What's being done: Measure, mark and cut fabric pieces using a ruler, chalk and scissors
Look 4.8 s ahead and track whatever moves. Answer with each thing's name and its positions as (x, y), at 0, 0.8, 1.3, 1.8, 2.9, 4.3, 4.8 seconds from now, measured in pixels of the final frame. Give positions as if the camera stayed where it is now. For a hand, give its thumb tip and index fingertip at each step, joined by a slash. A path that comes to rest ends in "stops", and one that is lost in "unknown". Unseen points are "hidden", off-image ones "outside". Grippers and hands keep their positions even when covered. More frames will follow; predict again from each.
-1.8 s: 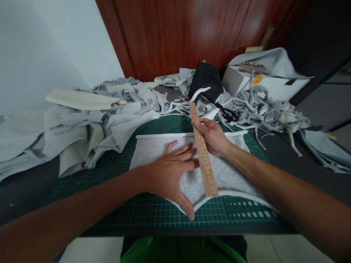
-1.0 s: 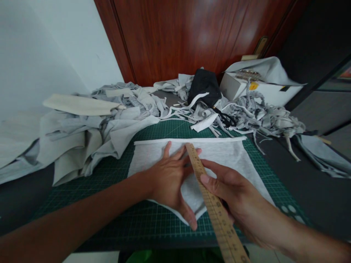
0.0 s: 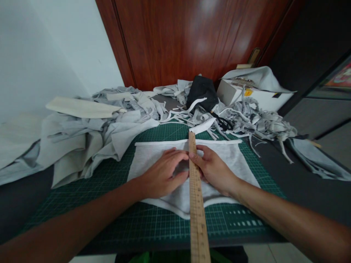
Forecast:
wooden ruler: (195, 184) (187, 181) (186, 183) (187, 184) (188, 182) (184, 178) (184, 178)
light grey fabric piece with curled edges: (189, 175) (189, 175) (189, 175) (194, 173) (193, 169) (190, 167) (190, 166)
left hand: (188, 173)/(196, 164) (187, 175)/(192, 166) (187, 177)/(191, 167) (186, 178)/(191, 167) (181, 146)/(187, 138) (187, 144)/(189, 134) (185, 145)/(188, 137)
right hand: (186, 152)/(189, 150) (196, 147)/(188, 139) (194, 145)/(187, 140) (193, 142)/(191, 139) (191, 142)/(191, 138) (194, 143)/(183, 136) (194, 146)/(184, 134)

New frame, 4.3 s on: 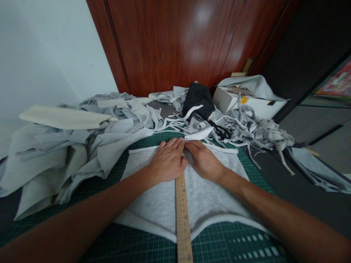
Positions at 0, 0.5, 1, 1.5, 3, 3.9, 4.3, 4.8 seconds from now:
left hand: (184, 156)/(185, 144) (181, 157)/(185, 147) (181, 158)/(183, 154) (180, 160)/(186, 147) (188, 190)/(182, 158) (179, 187)/(181, 166) (177, 166)/(180, 154) (170, 192)/(184, 166)
right hand: (191, 155)/(180, 147) (191, 158)/(180, 144) (184, 153)/(182, 141) (185, 147)/(190, 134) (181, 157)/(184, 137) (182, 155)/(184, 134) (182, 155)/(184, 136) (182, 154)/(182, 136)

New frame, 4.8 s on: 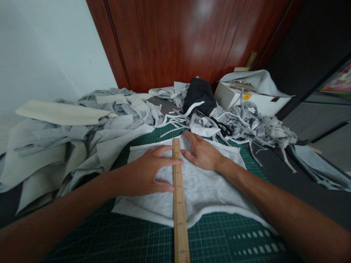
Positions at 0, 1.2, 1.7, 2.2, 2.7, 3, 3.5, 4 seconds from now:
wooden ruler: (179, 188) (179, 188) (178, 182) (186, 180) (181, 190) stops
left hand: (170, 189)/(184, 163) (167, 245)/(189, 224) (178, 213)/(186, 207) (197, 164)/(199, 164) (192, 194)/(197, 194) (194, 189)/(197, 188) (190, 201)/(197, 201) (190, 185)/(196, 185)
right hand: (182, 151)/(183, 133) (182, 151)/(184, 133) (181, 151)/(182, 137) (183, 154)/(179, 147) (185, 153)/(191, 123) (185, 153)/(195, 120) stops

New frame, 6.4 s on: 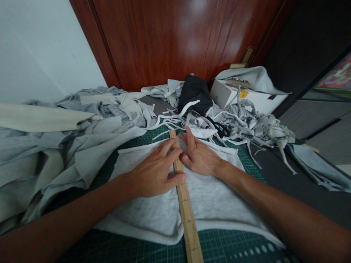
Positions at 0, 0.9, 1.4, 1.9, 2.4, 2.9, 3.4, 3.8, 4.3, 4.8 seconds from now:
left hand: (182, 176)/(182, 159) (169, 151)/(176, 144) (168, 151)/(174, 144) (168, 153)/(176, 141) (178, 156)/(178, 143) (183, 166)/(179, 145) (182, 166)/(179, 145) (182, 166)/(179, 146) (182, 166)/(180, 145) (188, 176)/(183, 147)
right hand: (182, 155)/(184, 126) (180, 154)/(176, 140) (180, 153)/(176, 142) stops

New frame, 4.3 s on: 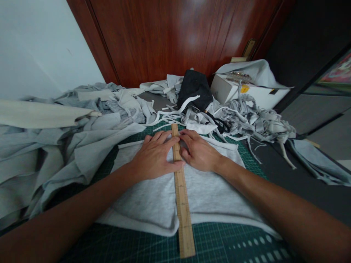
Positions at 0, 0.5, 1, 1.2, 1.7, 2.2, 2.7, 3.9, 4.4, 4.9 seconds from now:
left hand: (182, 162)/(179, 141) (187, 171)/(183, 143) (185, 177)/(183, 144) (178, 197)/(185, 146) (177, 198)/(187, 151) (178, 198)/(185, 151) (177, 196)/(183, 150) (177, 201)/(185, 152) (179, 205)/(185, 153) (179, 200)/(184, 153)
right hand: (182, 149)/(177, 140) (183, 149)/(177, 141) (197, 202)/(189, 193) (203, 229)/(196, 225) (203, 228)/(199, 248) (200, 239)/(205, 260) (173, 244)/(169, 252) (212, 241)/outside (204, 254)/(197, 253) outside

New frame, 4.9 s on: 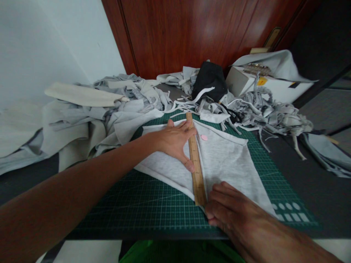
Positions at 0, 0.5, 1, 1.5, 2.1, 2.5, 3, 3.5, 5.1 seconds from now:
pink tailor's chalk: (204, 137) (204, 137) (204, 137) (204, 137) (204, 137) (204, 137) (204, 137) (204, 137) (214, 107)
left hand: (191, 170)/(197, 136) (191, 170)/(197, 134) (193, 173)/(197, 135) (193, 174)/(196, 136) (192, 170)/(197, 134) (194, 172)/(196, 135) (193, 171)/(197, 135) (192, 171)/(197, 134) (201, 168)/(195, 133)
right hand: (214, 216)/(206, 226) (190, 200)/(185, 202) (181, 221)/(178, 224) (211, 204)/(208, 213) (193, 202)/(188, 205) (197, 218)/(187, 214) (211, 208)/(199, 208) (218, 208)/(204, 212) (204, 110)/(211, 112)

